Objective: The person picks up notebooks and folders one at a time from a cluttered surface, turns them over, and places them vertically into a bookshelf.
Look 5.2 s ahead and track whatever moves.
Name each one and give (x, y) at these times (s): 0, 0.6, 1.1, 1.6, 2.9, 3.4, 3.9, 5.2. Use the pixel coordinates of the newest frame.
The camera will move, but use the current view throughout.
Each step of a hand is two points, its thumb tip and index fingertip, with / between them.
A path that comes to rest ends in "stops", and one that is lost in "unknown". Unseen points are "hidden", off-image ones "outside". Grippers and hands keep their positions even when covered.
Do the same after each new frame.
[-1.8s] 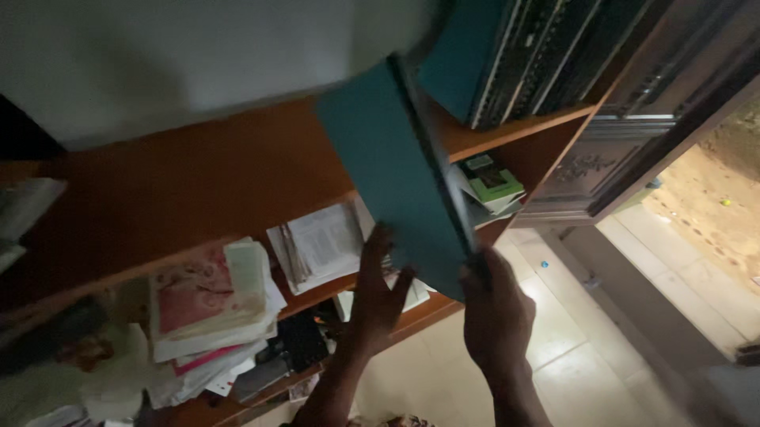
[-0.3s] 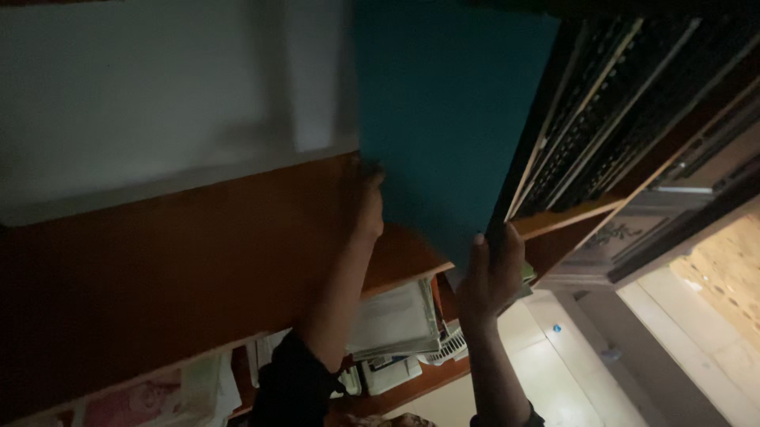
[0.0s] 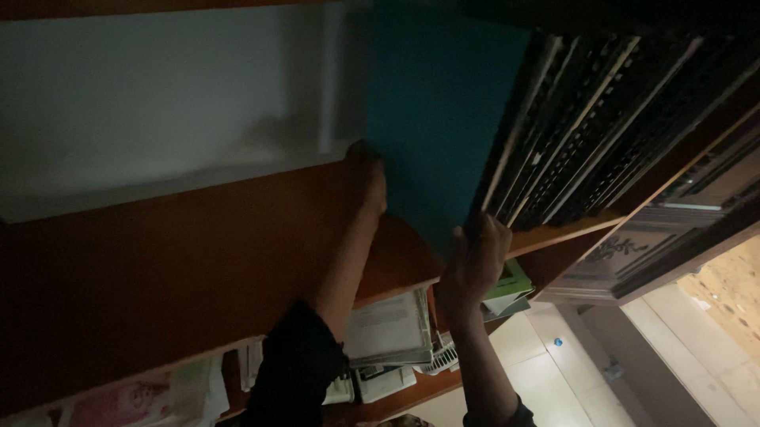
teal notebook with black spine: (442, 125) (443, 111) (447, 116) (448, 123) (454, 113) (460, 117) (467, 116) (482, 129)
left hand: (376, 153)/(365, 147) (374, 115)/(387, 121) (405, 109)/(408, 106) (410, 110)/(419, 113) (423, 200)/(421, 179) (410, 202)/(406, 177) (412, 187)/(407, 173) (452, 261)/(459, 243)
right hand: (463, 232)/(474, 217) (445, 205)/(470, 176) (438, 206)/(458, 178) (429, 221)/(451, 191) (432, 228)/(464, 205) (447, 229)/(462, 225) (446, 228)/(465, 226) (480, 264)/(473, 244)

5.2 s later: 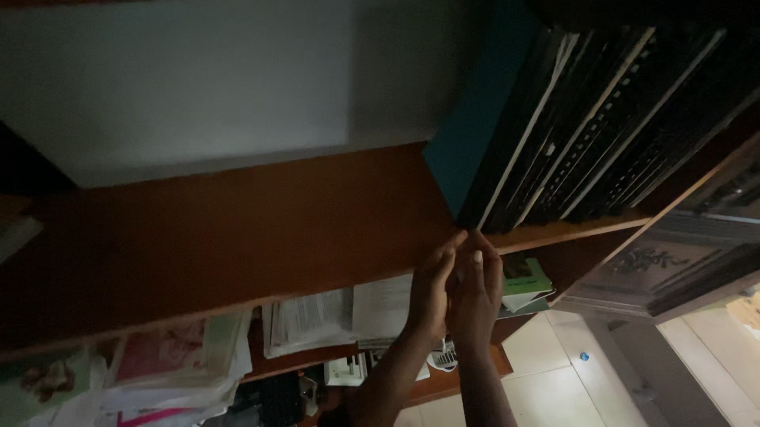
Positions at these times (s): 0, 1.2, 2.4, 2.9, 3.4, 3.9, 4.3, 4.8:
left hand: (450, 251)/(462, 235) outside outside outside outside outside outside outside
right hand: (479, 256)/(475, 236) outside outside outside outside outside outside outside

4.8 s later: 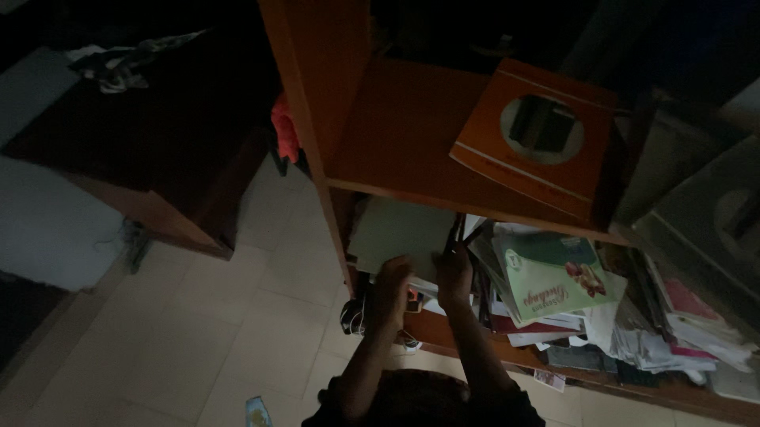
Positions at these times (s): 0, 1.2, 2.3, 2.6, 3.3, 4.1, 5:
pale green notebook with dark spine: (401, 237) (561, 326) outside outside outside outside outside
left hand: (412, 269)/(409, 259) (486, 333)/(477, 311) outside outside outside outside outside
right hand: (445, 252)/(442, 242) (590, 395)/(594, 375) outside outside outside outside outside

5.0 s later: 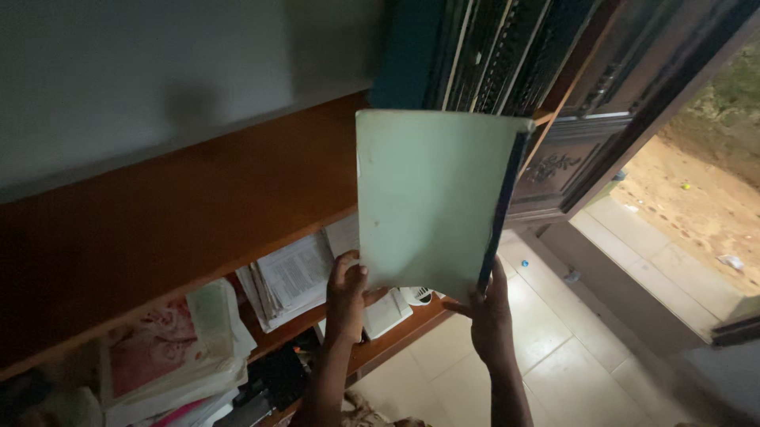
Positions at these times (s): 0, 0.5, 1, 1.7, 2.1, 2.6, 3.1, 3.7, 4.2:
pale green notebook with dark spine: (435, 202) (440, 166) (419, 128) (398, 62) (401, 38) (405, 31) (414, 37) (422, 35) (425, 34)
left hand: (365, 266)/(361, 253) (361, 247)/(358, 234) (346, 214)/(340, 202) (327, 139)/(318, 135) (331, 104)/(322, 101) (350, 88)/(340, 84) (359, 81)/(352, 72) (377, 97)/(363, 70) (386, 97)/(384, 69)
right hand: (473, 281)/(487, 251) (473, 256)/(492, 218) (469, 224)/(479, 190) (443, 166)/(447, 133) (428, 144)/(441, 112) (420, 128)/(433, 98) (418, 126)/(422, 118) (411, 118)/(416, 112) (411, 117)/(416, 115)

